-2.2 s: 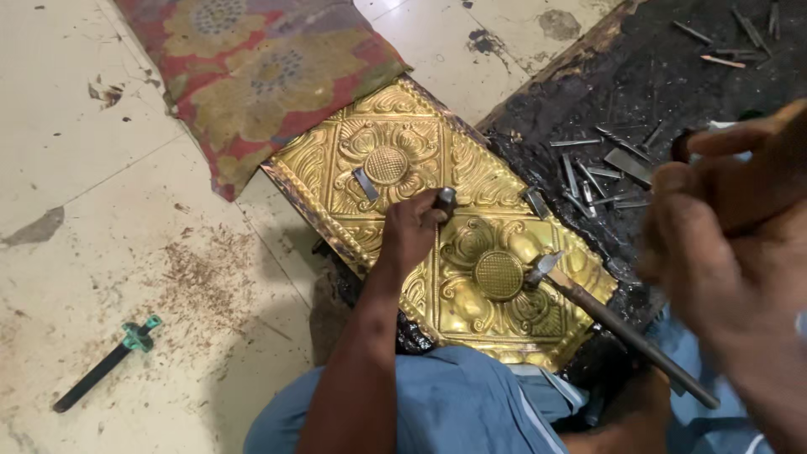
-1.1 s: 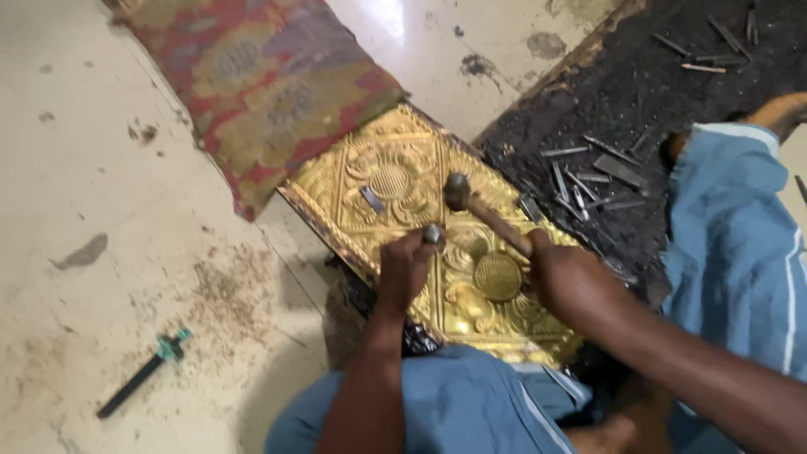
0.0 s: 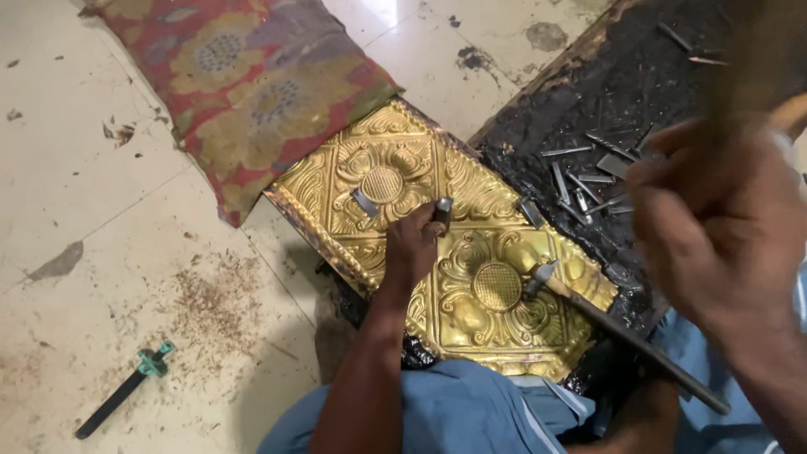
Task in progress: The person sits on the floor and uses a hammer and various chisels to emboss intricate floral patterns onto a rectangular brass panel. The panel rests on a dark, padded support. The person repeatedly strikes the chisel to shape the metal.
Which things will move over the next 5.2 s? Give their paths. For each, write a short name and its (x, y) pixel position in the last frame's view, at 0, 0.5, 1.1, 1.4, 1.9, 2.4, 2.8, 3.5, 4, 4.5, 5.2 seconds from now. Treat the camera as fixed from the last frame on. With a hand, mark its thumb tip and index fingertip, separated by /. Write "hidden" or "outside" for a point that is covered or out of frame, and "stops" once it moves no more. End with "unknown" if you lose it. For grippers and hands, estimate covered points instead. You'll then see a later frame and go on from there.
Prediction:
ball-peen hammer with wooden handle: (749, 82) (753, 118) (512, 226) (775, 167) (774, 181) (722, 173) (658, 101) (520, 208) (537, 187) (492, 218) (673, 145)
wide flat steel chisel: (441, 212) (448, 211) (447, 214) (446, 222) (444, 227) (440, 231) (431, 218) (447, 207) (433, 211) (430, 221) (347, 213)
left hand: (435, 220)/(439, 202) (444, 220)/(445, 199) (433, 224)/(454, 224) (440, 226)/(448, 211) (440, 228)/(448, 222) (435, 233)/(444, 228) (429, 220)/(436, 210) (450, 215)/(456, 206) (439, 216)/(441, 210) (434, 227)/(441, 219) (359, 228)/(351, 219)
right hand: (620, 199)/(631, 205) (640, 194)/(646, 168) (559, 277)/(553, 240) (680, 221)/(696, 202) (642, 239)/(650, 240) (634, 245)/(639, 223) (620, 226)/(634, 213) (548, 255)/(547, 233) (553, 250)/(567, 228) (543, 257)/(536, 209) (696, 164)/(698, 146)

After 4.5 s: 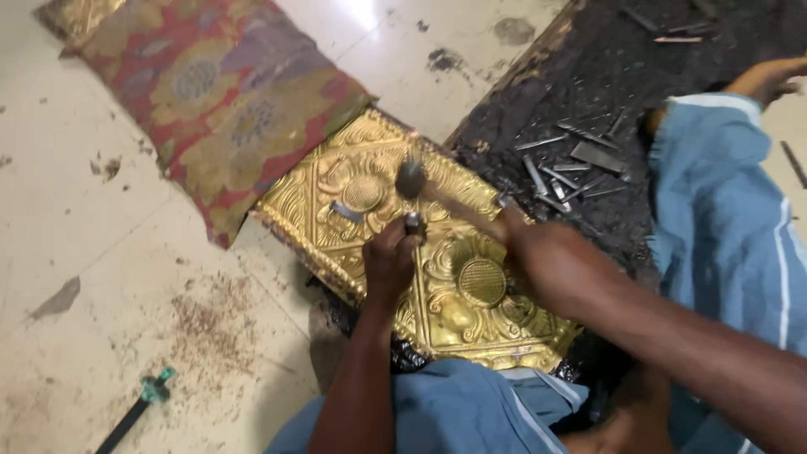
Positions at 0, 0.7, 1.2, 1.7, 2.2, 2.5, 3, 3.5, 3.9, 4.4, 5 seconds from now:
ball-peen hammer with wooden handle: (470, 217) (652, 123) (635, 150) stops
cross-peen hammer with dark handle: (607, 320) (607, 320) (607, 320) (607, 320) (607, 320) (607, 320) (584, 310) (583, 307) (550, 261) (637, 207) (498, 262)
wide flat steel chisel: (412, 226) (332, 225) (322, 229) (316, 230) stops
small narrow steel chisel: (557, 190) (557, 190) (557, 190) (567, 173) (494, 304) (468, 303) (378, 253) (381, 239) (387, 238) (392, 236) (395, 239)
left hand: (412, 233)/(419, 224) (340, 241)/(332, 232) (334, 235)/(321, 220) (389, 228)/(384, 209) (486, 298)/(494, 265) (463, 274)/(470, 263) (388, 244)/(381, 233) (397, 241)/(392, 229) (402, 243)/(399, 230) stops
right hand: (518, 253)/(508, 205) (674, 141)/(674, 122) (557, 191)/(539, 176) (567, 175)/(569, 161) (500, 277)/(498, 284) (510, 284)/(497, 278) (616, 343)/(610, 312) (616, 342)/(623, 344) (572, 312)/(575, 297) (546, 282)/(538, 235) (550, 293)/(542, 247)

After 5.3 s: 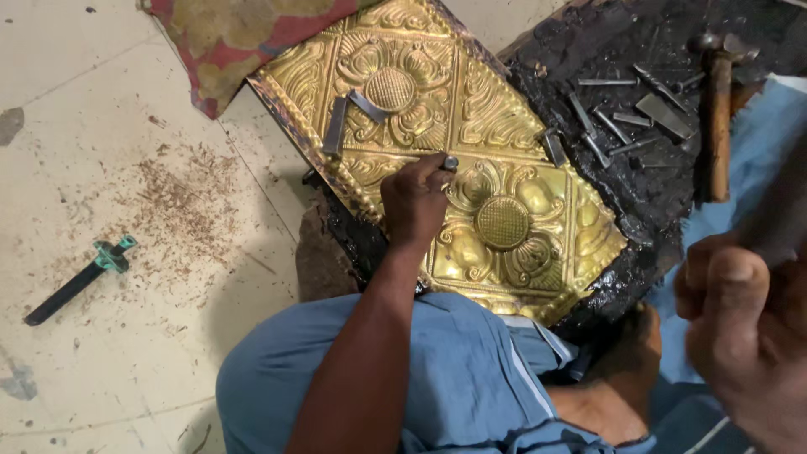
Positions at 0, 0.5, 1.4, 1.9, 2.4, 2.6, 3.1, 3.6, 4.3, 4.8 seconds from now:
cross-peen hammer with dark handle: (778, 214) (642, 180) (604, 185) (567, 213) (554, 206) (759, 173) (743, 177) (548, 218) (625, 190) (535, 219)
right hand: (677, 247)/(686, 188) (632, 258)/(633, 218) (614, 260)/(623, 212) (559, 253)/(561, 220) (584, 254)/(580, 228) (652, 265)/(670, 221) (649, 252)/(649, 208) (582, 278)/(592, 234) (626, 268)/(638, 228) (566, 271)/(570, 230)

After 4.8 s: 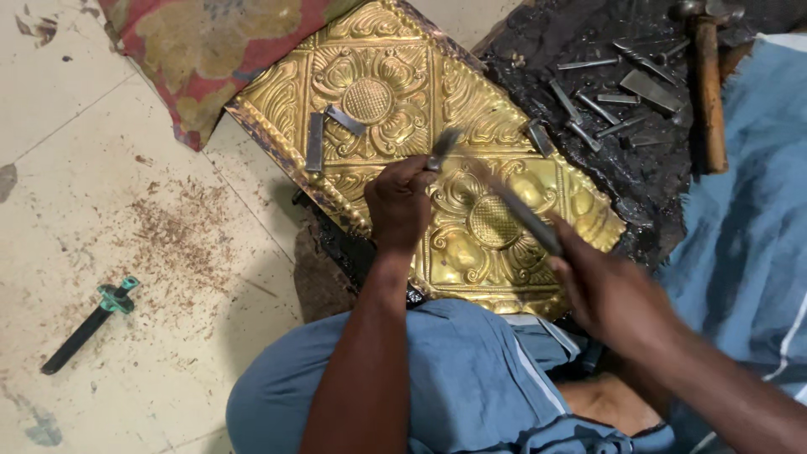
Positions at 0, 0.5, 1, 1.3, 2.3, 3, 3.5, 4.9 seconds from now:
cross-peen hammer with dark handle: (526, 216) (627, 220) (606, 193) (546, 199) (563, 197) (579, 196) (607, 168) (579, 200)
small narrow steel chisel: (432, 165) (429, 137) (456, 137) (458, 139) (456, 143) (456, 143) (452, 133) (459, 152)
left hand: (427, 167)/(431, 161) (440, 150)/(433, 128) (457, 146)/(459, 137) (457, 148)/(461, 141) (458, 144)/(458, 134) (455, 144)/(462, 135) (456, 143)/(454, 129) (455, 145)/(459, 136)
right hand: (562, 266)/(562, 224) (638, 294)/(637, 256) (622, 277)/(631, 218) (576, 252)/(575, 202) (589, 252)/(590, 216) (588, 243)/(603, 193) (615, 254)/(623, 200) (601, 257)/(612, 218)

